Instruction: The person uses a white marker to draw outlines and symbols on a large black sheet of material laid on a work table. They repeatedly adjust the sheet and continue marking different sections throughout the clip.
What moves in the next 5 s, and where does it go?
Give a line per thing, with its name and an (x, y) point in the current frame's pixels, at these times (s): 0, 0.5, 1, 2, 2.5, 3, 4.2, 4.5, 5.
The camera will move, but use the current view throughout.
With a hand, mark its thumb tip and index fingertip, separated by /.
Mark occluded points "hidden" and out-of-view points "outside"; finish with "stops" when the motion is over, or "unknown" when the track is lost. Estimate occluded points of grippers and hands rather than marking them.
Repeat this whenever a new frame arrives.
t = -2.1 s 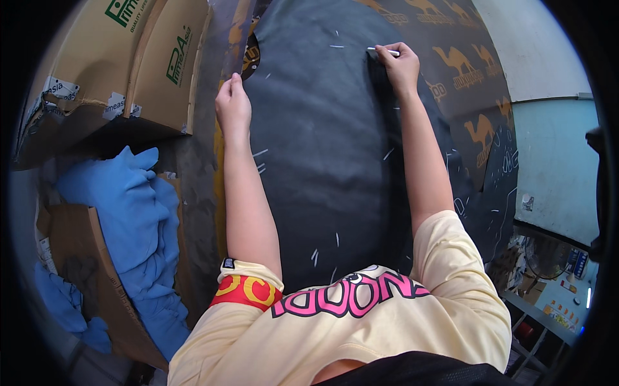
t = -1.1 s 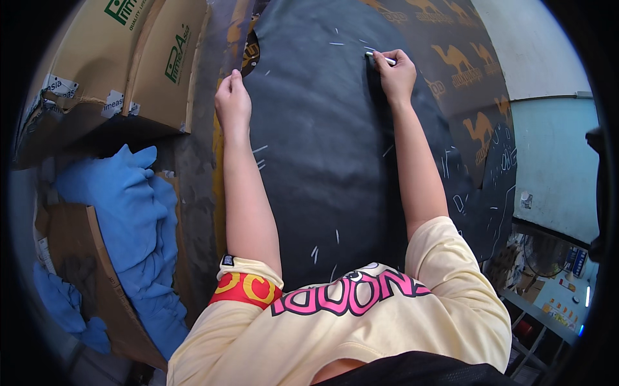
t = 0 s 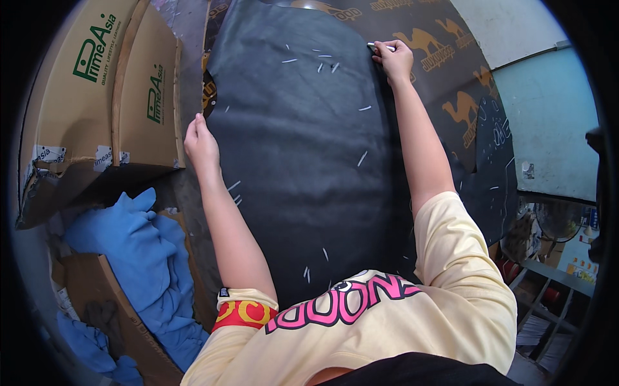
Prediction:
white marker stick: (381, 46) (377, 52) (348, 47) (385, 49) (374, 58) (359, 54) (413, 103) (402, 107) (407, 112)
right hand: (375, 41)/(379, 45) (371, 50)/(376, 53) (343, 45)/(350, 48) (377, 44)/(379, 48) (366, 55)/(373, 59) (353, 50)/(357, 55) (406, 98)/(404, 99) (400, 106)/(402, 106) (403, 109)/(406, 110)

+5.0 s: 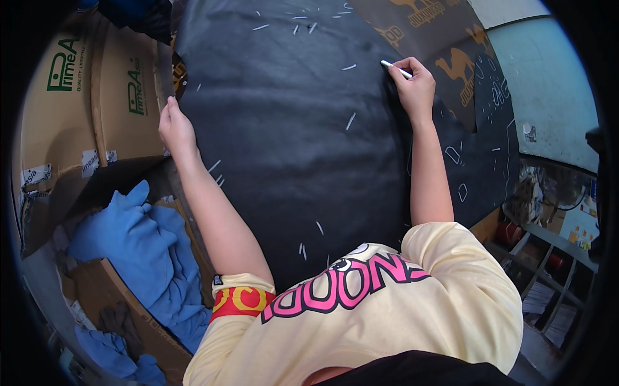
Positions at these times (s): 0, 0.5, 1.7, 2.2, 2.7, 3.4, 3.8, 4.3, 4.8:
white marker stick: (397, 69) (399, 65) (395, 73) (346, 68) (284, 36) (355, 107) (369, 105) (456, 98) (492, 165)
large black leather sheet: (316, 132) (317, 131) (318, 131) (319, 131) (318, 133) (319, 132) (315, 128) (306, 123) (314, 132)
left hand: (168, 96)/(173, 98) (169, 96)/(174, 98) (169, 96)/(173, 98) (170, 95)/(176, 97) (171, 94)/(176, 96) (170, 95)/(174, 97) (167, 95)/(171, 97) (163, 97)/(160, 97) (297, 153)/(277, 125)
right hand: (392, 67)/(395, 67) (394, 61)/(395, 63) (390, 70)/(393, 72) (341, 66)/(339, 66) (288, 33)/(281, 39) (350, 104)/(352, 104) (365, 106)/(368, 104) (461, 101)/(455, 98) (494, 169)/(489, 165)

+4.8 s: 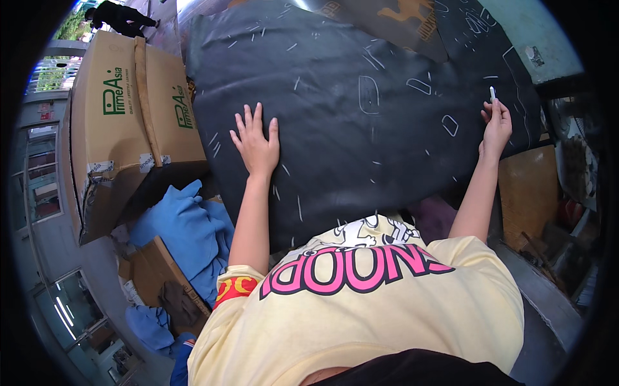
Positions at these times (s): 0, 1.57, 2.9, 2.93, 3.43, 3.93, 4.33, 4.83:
white marker stick: (493, 97) (345, 68) (349, 105) (350, 102) (357, 112) (454, 75) (488, 80) (520, 96)
large black leather sheet: (280, 101) (286, 106) (286, 106) (286, 106) (286, 106) (286, 106) (286, 106) (340, 106)
right hand: (496, 101)/(491, 99) (339, 69)/(343, 70) (344, 102)/(346, 104) (345, 101)/(347, 103) (352, 112)/(358, 112) (455, 78)/(454, 75) (490, 83)/(487, 85) (524, 98)/(521, 94)

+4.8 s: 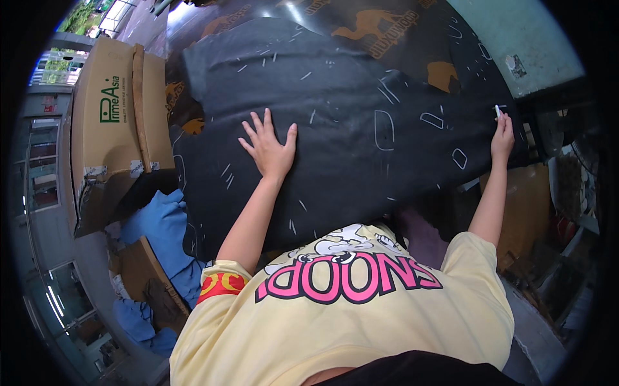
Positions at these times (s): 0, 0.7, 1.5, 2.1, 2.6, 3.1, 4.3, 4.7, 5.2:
white marker stick: (498, 113) (270, 70) (228, 108) (216, 77) (225, 36) (210, 58) (234, 43) (268, 17) (289, 7)
large black leather sheet: (293, 130) (277, 136) (275, 127) stops
left hand: (294, 127)/(265, 110) (327, 112)/(302, 86) (338, 104)/(314, 81) (337, 107)/(319, 85) (340, 113)/(316, 84) (338, 105)/(317, 81) (339, 117)/(323, 90) (334, 118)/(318, 87) (329, 115)/(318, 87)
right hand: (502, 115)/(500, 111) (270, 70)/(273, 69) (227, 112)/(228, 106) (215, 80)/(218, 76) (221, 40)/(226, 37) (207, 61)/(210, 57) (230, 46)/(235, 42) (266, 18)/(274, 19) (288, 6)/(293, 13)

